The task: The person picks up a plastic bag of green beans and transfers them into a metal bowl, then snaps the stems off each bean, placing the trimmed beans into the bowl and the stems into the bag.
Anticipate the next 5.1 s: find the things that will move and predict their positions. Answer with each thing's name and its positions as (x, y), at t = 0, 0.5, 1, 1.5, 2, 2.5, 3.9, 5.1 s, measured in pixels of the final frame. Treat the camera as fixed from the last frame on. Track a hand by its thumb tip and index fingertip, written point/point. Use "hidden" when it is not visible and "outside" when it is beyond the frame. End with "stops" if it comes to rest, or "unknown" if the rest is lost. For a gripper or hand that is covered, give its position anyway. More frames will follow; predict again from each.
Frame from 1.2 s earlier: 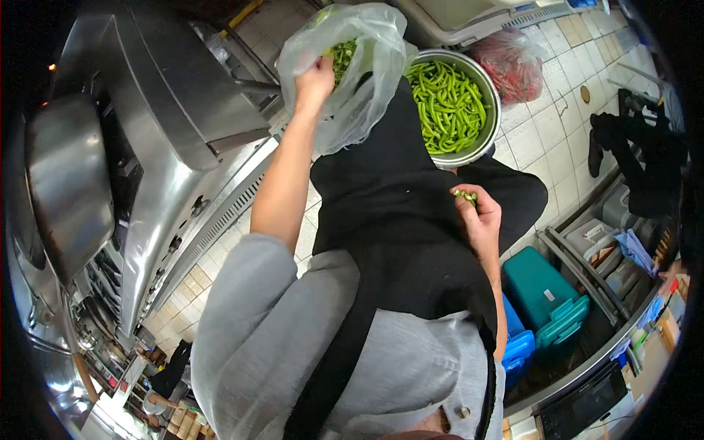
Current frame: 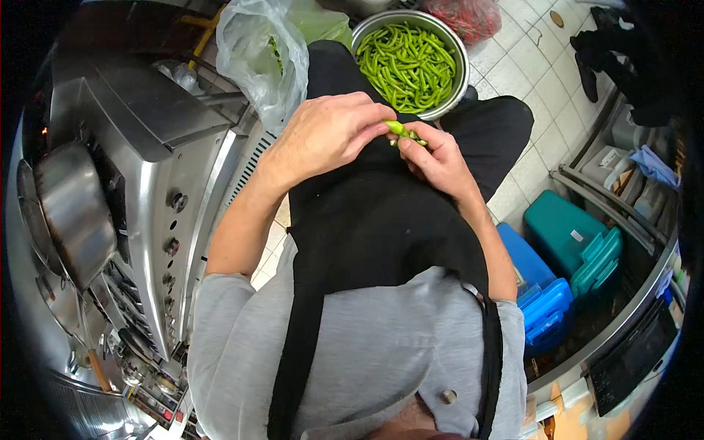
translucent plastic bag of green beans: (264, 60) (264, 60) (264, 60) (268, 59) (275, 46) (270, 73) (303, 59) (287, 57)
single green bean: (394, 128) (393, 137) (409, 110) hidden hidden hidden hidden hidden
bunch of green bean stems: (412, 137) (410, 145) (425, 147) (397, 133) (237, 100) hidden hidden hidden
left hand: (382, 130)/(387, 117) (381, 140)/(386, 129) (401, 112)/(414, 110) (249, 81)/(223, 85) (234, 101)/(241, 99) (227, 137)/(231, 130) (282, 42)/(278, 42) (325, 20)/(324, 13)
right hand: (401, 144)/(392, 140) (399, 149)/(388, 148) (419, 150)/(407, 154) (392, 130)/(382, 134) (229, 111)/(232, 108) (248, 76)/(257, 50) (316, 73)/(315, 51) (261, 86)/(255, 88)

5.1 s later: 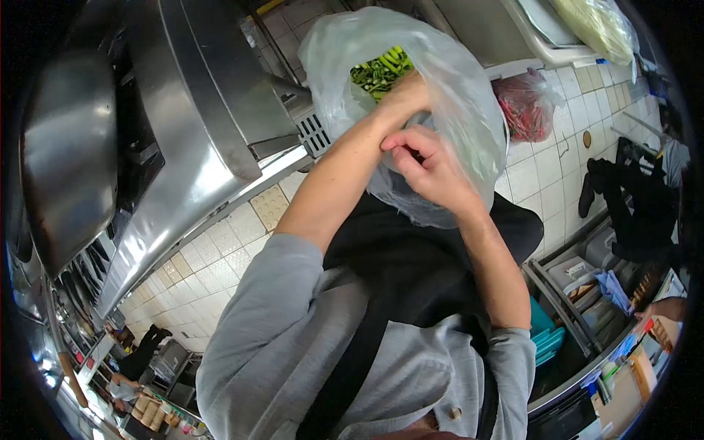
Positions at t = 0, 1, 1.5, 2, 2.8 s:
translucent plastic bag of green beans: (405, 108) (412, 87) (421, 93) (422, 97) (430, 102)
left hand: (457, 97)/(455, 84) (447, 5)/(453, 5) (409, 79)/(407, 74) (401, 73)/(388, 71) (393, 85)/(390, 67)
right hand: (399, 149)/(390, 145) (446, 134)/(441, 128) (460, 146)/(458, 138) (452, 157)/(451, 146) (466, 171)/(466, 161)

